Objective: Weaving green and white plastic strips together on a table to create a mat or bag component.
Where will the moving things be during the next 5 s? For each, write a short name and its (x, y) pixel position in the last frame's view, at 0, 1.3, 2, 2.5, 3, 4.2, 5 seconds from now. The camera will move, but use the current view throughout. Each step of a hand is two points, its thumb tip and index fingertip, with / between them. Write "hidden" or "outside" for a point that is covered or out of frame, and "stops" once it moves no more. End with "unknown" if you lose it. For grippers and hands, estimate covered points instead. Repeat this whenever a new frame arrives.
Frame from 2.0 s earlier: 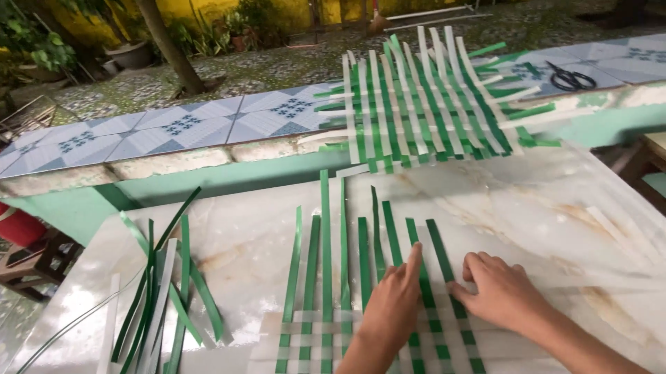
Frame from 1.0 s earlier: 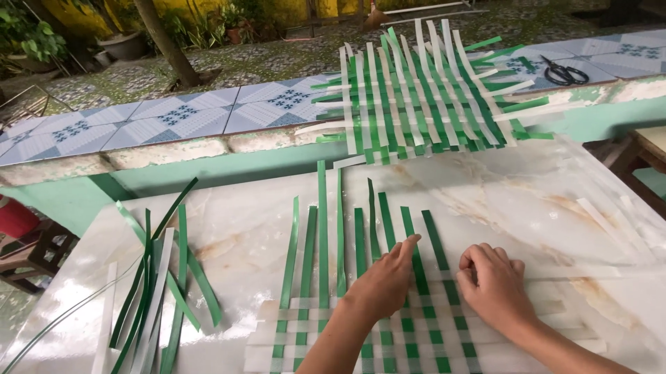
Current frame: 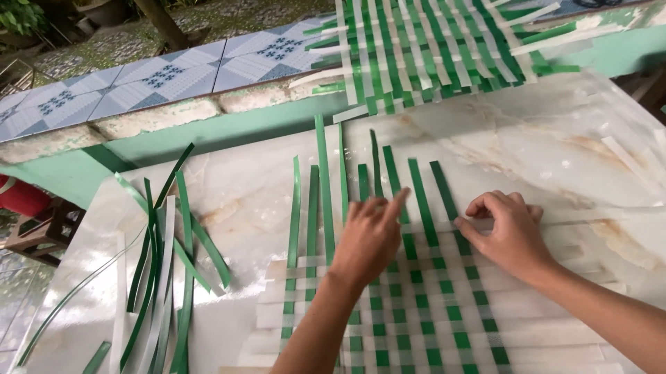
translucent white plastic strip: (489, 224) (480, 227) (478, 226) (477, 225) (476, 224) (465, 221) (461, 222)
left hand: (393, 220)/(405, 187) (371, 231)/(378, 207) (369, 232)/(374, 207) (333, 213)/(339, 201) (359, 232)/(338, 208) (326, 244)/(335, 222) (328, 238)/(335, 211)
right hand: (458, 222)/(471, 220) (458, 229)/(469, 223) (461, 230)/(468, 223) (464, 223)/(463, 226) (471, 222)/(470, 225) (466, 222)/(464, 221) (463, 227)/(463, 217)

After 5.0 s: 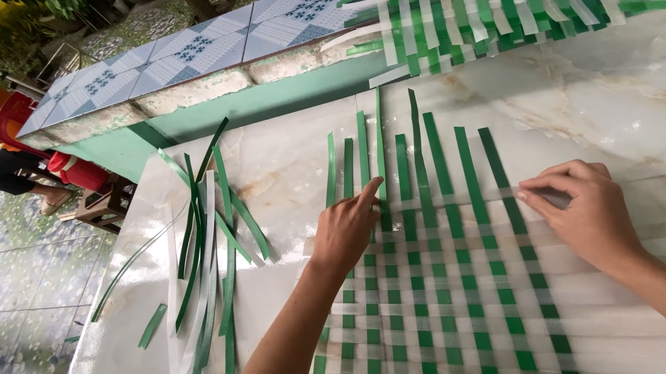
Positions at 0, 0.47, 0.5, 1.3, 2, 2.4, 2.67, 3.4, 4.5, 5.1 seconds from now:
left hand: (369, 210)/(376, 181) (371, 209)/(376, 183) (371, 209)/(375, 183) (356, 213)/(380, 182) (350, 211)/(369, 188) (348, 210)/(361, 192) (327, 199)/(338, 171) (363, 216)/(333, 206) (328, 212)/(336, 215) (318, 221)/(332, 204)
right hand: (523, 198)/(524, 187) (521, 199)/(519, 189) (522, 199)/(519, 189) (520, 197)/(515, 190) (515, 197)/(518, 188) (520, 198)/(515, 191) (523, 195)/(511, 194) (527, 187)/(521, 184) (529, 199)/(515, 191) (532, 196)/(517, 179)

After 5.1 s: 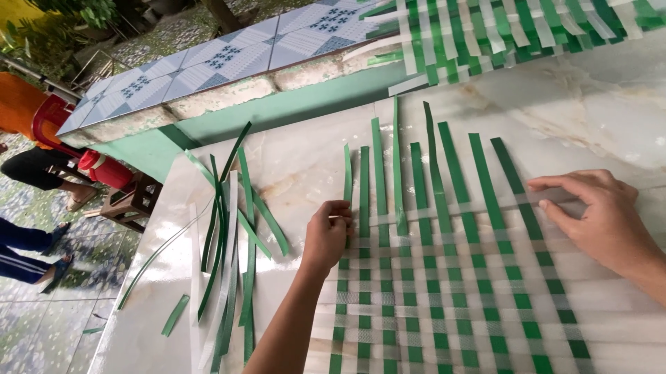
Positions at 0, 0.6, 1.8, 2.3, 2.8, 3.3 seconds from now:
left hand: (335, 221)/(349, 206) (342, 238)/(340, 202) (343, 236)/(345, 209) (345, 234)/(353, 217) (343, 238)/(349, 213) (348, 233)/(348, 208)
right hand: (547, 203)/(532, 187) (552, 201)/(541, 196) (541, 204)/(531, 203) (539, 203)/(527, 200) (537, 202)/(523, 198) (541, 203)/(525, 205)

